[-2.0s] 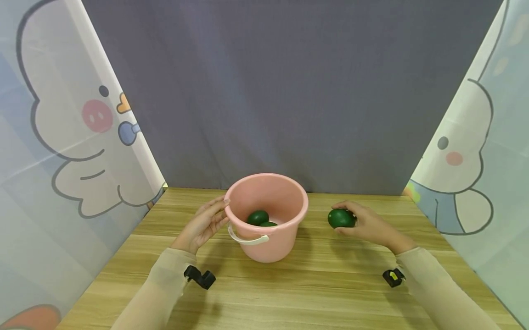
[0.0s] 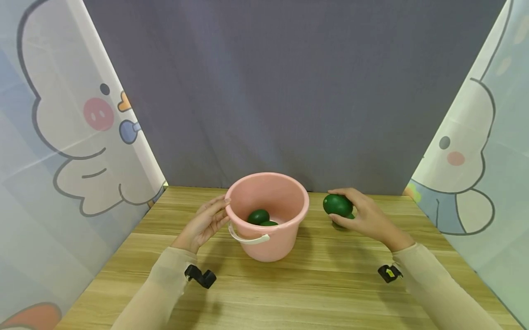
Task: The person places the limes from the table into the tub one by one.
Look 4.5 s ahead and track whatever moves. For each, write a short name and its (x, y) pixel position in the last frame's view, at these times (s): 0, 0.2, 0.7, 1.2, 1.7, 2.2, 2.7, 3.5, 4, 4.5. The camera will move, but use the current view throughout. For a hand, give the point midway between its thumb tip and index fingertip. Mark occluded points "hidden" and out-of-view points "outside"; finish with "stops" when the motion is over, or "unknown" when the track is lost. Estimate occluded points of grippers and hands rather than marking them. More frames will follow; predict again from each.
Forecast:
green lime: (337, 205) (337, 204) (335, 201) (333, 197) (327, 193) (319, 192) (312, 191) (300, 190) (295, 191) (290, 194)
right hand: (333, 209) (333, 208) (330, 205) (328, 200) (321, 196) (313, 195) (306, 195) (294, 193) (288, 194) (283, 195)

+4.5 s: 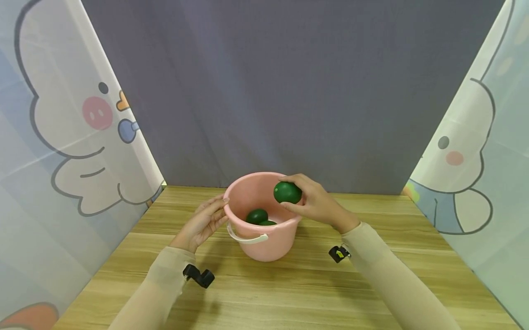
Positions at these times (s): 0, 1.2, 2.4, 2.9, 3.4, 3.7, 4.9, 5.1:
right hand: (280, 195) (276, 202) (281, 202) (287, 203) (297, 202) (301, 202) (323, 207) (325, 208)

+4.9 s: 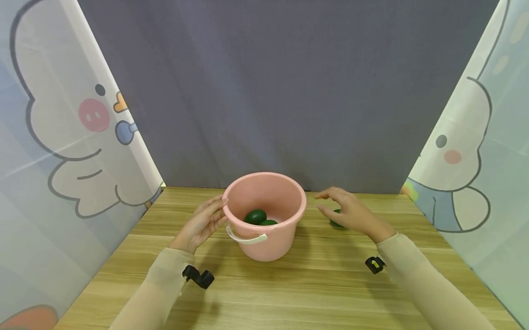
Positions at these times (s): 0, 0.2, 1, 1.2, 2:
right hand: (320, 206) (322, 208) (328, 211) (329, 211) (335, 220)

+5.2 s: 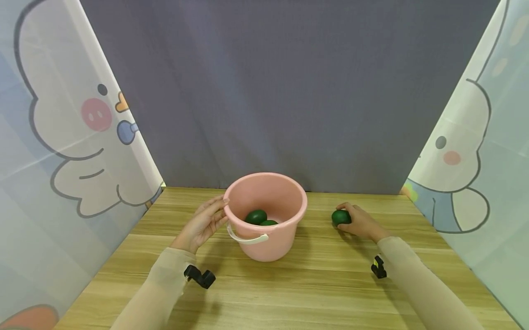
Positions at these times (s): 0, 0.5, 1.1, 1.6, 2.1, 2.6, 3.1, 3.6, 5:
green lime: (341, 217) (342, 215) (343, 214) (341, 212) (338, 210) (334, 207) (333, 203) (332, 199) (321, 190)
right hand: (340, 221) (340, 216) (340, 216) (338, 215) (334, 212) (331, 210) (329, 206) (329, 202) (317, 192)

